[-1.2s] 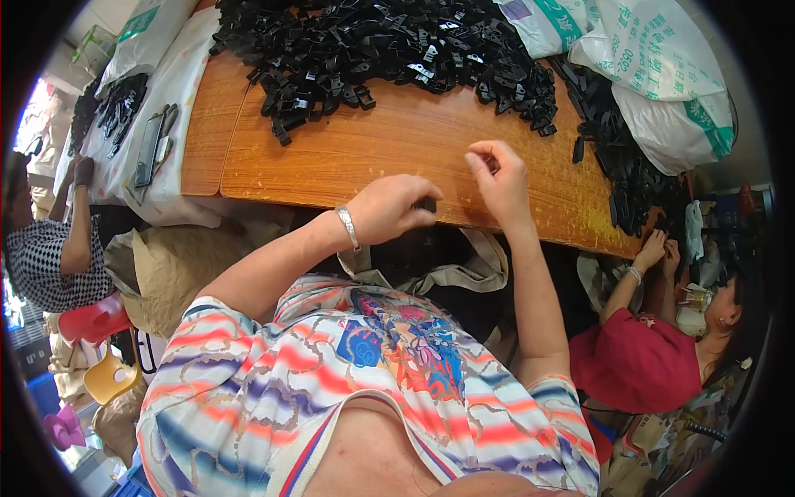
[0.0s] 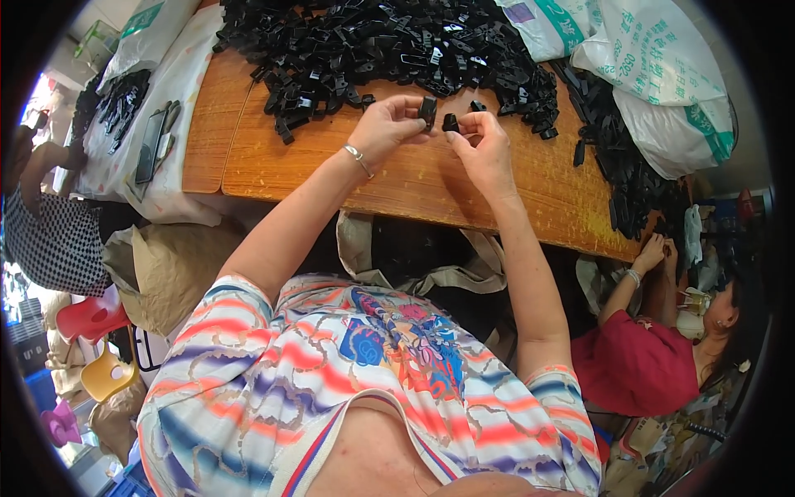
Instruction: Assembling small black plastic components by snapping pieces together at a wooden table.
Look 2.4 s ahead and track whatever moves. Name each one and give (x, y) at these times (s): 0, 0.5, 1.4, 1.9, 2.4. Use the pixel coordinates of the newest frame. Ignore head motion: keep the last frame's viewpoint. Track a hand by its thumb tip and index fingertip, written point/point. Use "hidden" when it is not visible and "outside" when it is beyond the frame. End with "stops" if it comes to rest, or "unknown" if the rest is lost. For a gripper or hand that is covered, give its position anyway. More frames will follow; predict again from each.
black plastic clip body: (427, 112) (432, 137) (435, 137) (424, 160) hidden
small black plastic clip piece: (451, 123) (447, 141) (448, 134) hidden hidden
left hand: (424, 120)/(427, 104) (438, 147)/(448, 133) (427, 140)/(435, 124) (435, 170)/(442, 163) (381, 131)/(400, 113)
right hand: (450, 131)/(459, 120) (435, 152)/(447, 143) (442, 149)/(449, 134) (422, 179)/(437, 165) (479, 121)/(486, 105)

